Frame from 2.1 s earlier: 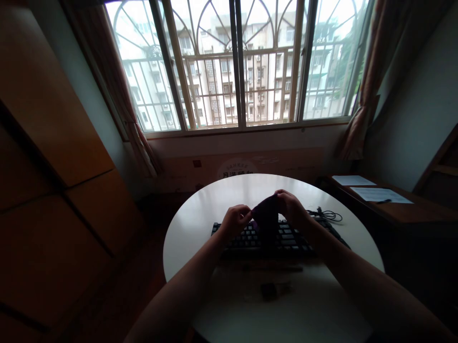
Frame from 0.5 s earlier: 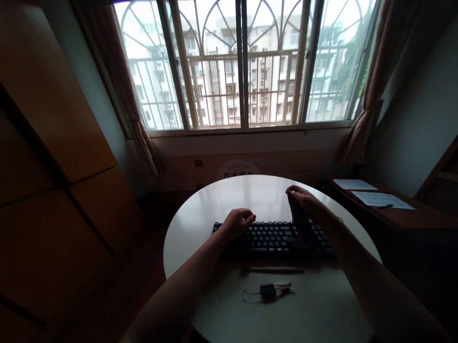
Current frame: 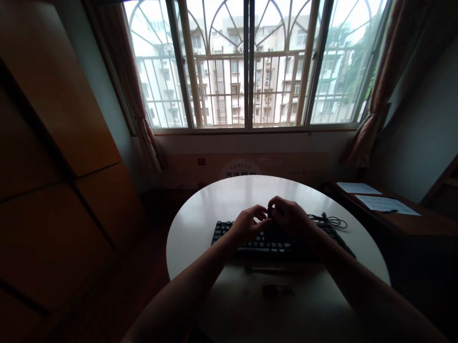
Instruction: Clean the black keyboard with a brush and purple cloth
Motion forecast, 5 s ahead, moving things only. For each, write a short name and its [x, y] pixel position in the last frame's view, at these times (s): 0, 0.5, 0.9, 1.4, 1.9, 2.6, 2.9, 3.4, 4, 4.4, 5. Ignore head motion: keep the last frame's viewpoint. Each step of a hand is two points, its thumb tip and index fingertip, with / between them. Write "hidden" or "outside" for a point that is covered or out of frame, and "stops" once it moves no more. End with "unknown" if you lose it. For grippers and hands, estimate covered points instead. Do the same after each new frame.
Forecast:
purple cloth: [276, 230] [271, 227] [270, 226] [287, 223] [303, 221] [279, 232] [279, 232] [278, 231] stops
left hand: [272, 223]/[270, 214] [264, 217]/[265, 220] [263, 218]/[266, 219] [262, 214]/[266, 213] [257, 217]/[259, 218] [255, 219]/[256, 220] stops
right hand: [273, 212]/[269, 211] [271, 216]/[268, 213] [270, 221]/[269, 216] unknown

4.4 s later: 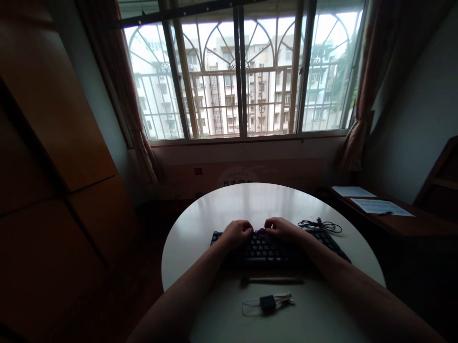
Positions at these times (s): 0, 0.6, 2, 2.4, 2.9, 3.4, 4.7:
purple cloth: [272, 239] [272, 239] [273, 238] [273, 238] [280, 239] stops
right hand: [266, 230]/[266, 231] [266, 231]/[264, 232] [268, 229]/[267, 230] [269, 228]/[266, 230] [270, 232]/[268, 232] [268, 233]/[268, 232] [276, 232]/[273, 232]

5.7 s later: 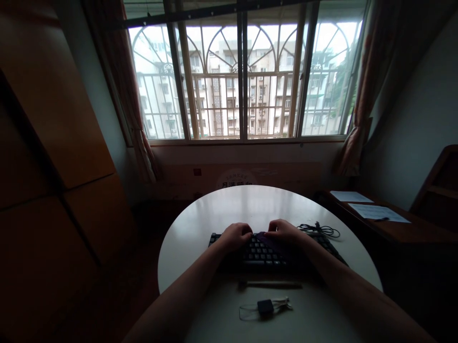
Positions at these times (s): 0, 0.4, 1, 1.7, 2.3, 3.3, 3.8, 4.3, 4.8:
purple cloth: [274, 243] [274, 243] [278, 242] [285, 244] [285, 244] [283, 244] [280, 243] stops
right hand: [266, 235]/[270, 235] [266, 234]/[269, 236] [269, 237]/[266, 235] [276, 238]/[272, 236] [275, 237]/[274, 236] [274, 238]/[269, 236] stops

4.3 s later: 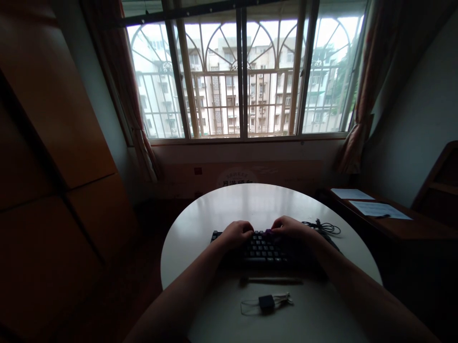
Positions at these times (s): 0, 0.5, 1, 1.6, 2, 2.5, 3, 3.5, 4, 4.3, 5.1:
right hand: [271, 233]/[271, 234] [272, 233]/[271, 234] [272, 229]/[270, 227] [275, 234]/[270, 233] [275, 233]/[271, 236] [278, 234]/[274, 233] [281, 235]/[278, 234] stops

